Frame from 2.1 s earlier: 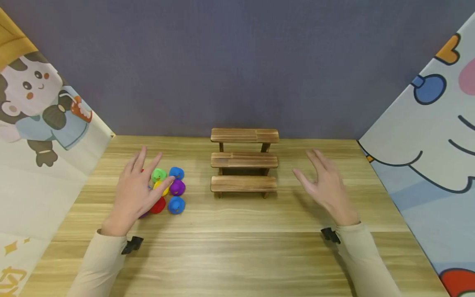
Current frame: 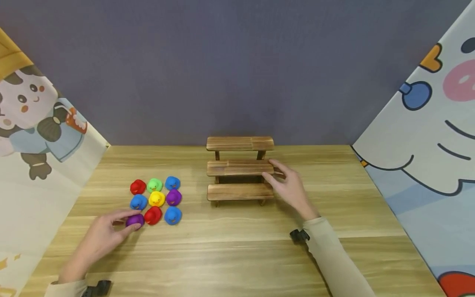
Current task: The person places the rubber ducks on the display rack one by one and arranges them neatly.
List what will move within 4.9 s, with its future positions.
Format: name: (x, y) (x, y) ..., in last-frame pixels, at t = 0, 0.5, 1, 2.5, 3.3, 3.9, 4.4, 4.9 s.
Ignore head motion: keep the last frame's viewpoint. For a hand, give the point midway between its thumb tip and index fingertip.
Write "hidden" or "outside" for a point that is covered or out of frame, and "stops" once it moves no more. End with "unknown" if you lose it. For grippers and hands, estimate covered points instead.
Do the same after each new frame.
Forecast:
purple rubber duck: (135, 221) (135, 220) (135, 216) (165, 192) (185, 182) (200, 175) (212, 170) (219, 163)
left hand: (140, 223) (140, 222) (138, 216) (165, 194) (185, 186) (201, 179) (213, 171) (222, 163)

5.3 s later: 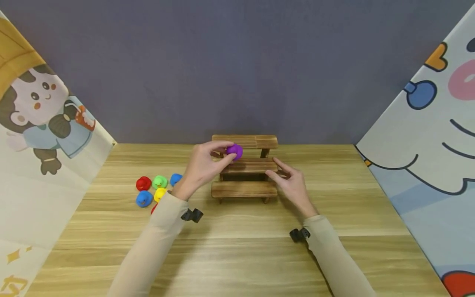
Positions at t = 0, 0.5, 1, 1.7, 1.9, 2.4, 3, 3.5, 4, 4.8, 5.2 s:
purple rubber duck: (235, 152) (249, 142) (257, 139) (262, 138) stops
left hand: (236, 151) (253, 142) (263, 136) (269, 135) (270, 135) (271, 135) (268, 136) (257, 143) (245, 152) (212, 163) (187, 169)

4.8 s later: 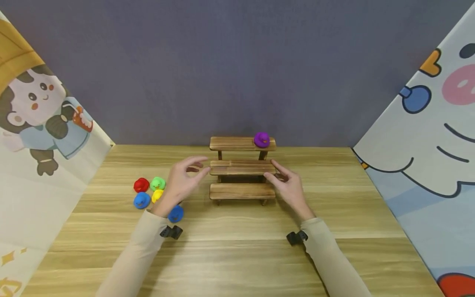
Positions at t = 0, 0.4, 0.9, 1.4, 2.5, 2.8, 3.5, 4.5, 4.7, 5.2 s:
blue rubber duck: (142, 200) (142, 200) (142, 200) (142, 200) (143, 199) (143, 200) (144, 198) (150, 190) (154, 187) (161, 181)
left hand: (210, 165) (185, 170) (155, 180) (152, 185) (143, 200) (143, 201) (143, 201) (149, 191) (153, 190) (161, 183)

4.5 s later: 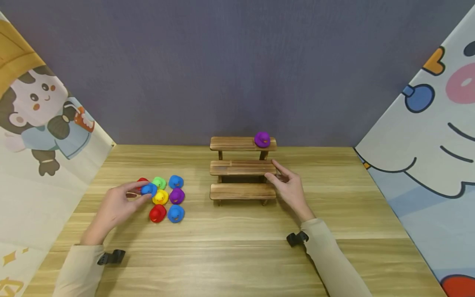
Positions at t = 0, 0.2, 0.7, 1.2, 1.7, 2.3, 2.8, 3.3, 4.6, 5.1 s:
blue rubber duck: (149, 191) (153, 188) (160, 182) (174, 178) (188, 169) (205, 162) (218, 154) (229, 145) (244, 140) (245, 141)
left hand: (149, 192) (153, 190) (161, 183) (176, 178) (188, 171) (206, 162) (220, 153) (232, 144) (249, 138) (250, 138)

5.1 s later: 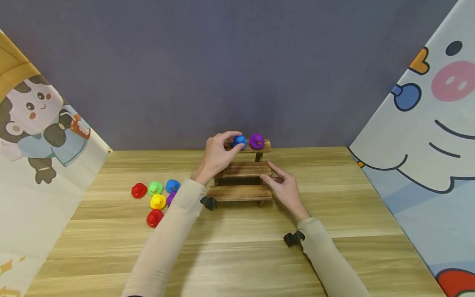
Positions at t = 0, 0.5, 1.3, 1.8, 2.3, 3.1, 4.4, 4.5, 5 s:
left hand: (244, 140) (242, 140) (221, 147) (207, 153) (189, 161) (145, 175) (137, 188) stops

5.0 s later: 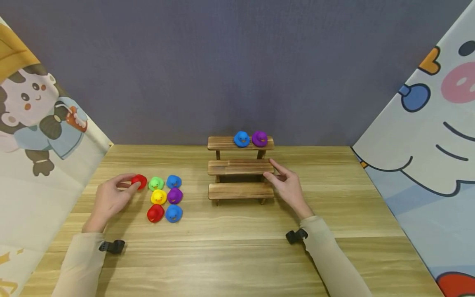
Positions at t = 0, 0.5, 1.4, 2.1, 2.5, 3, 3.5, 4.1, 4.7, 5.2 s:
red rubber duck: (139, 181) (143, 176) (168, 165) (192, 151) (203, 145) (217, 141) (226, 139) stops
left hand: (136, 180) (140, 174) (166, 164) (192, 149) (203, 142) (217, 137) (227, 134) (229, 134) (228, 134) (218, 140)

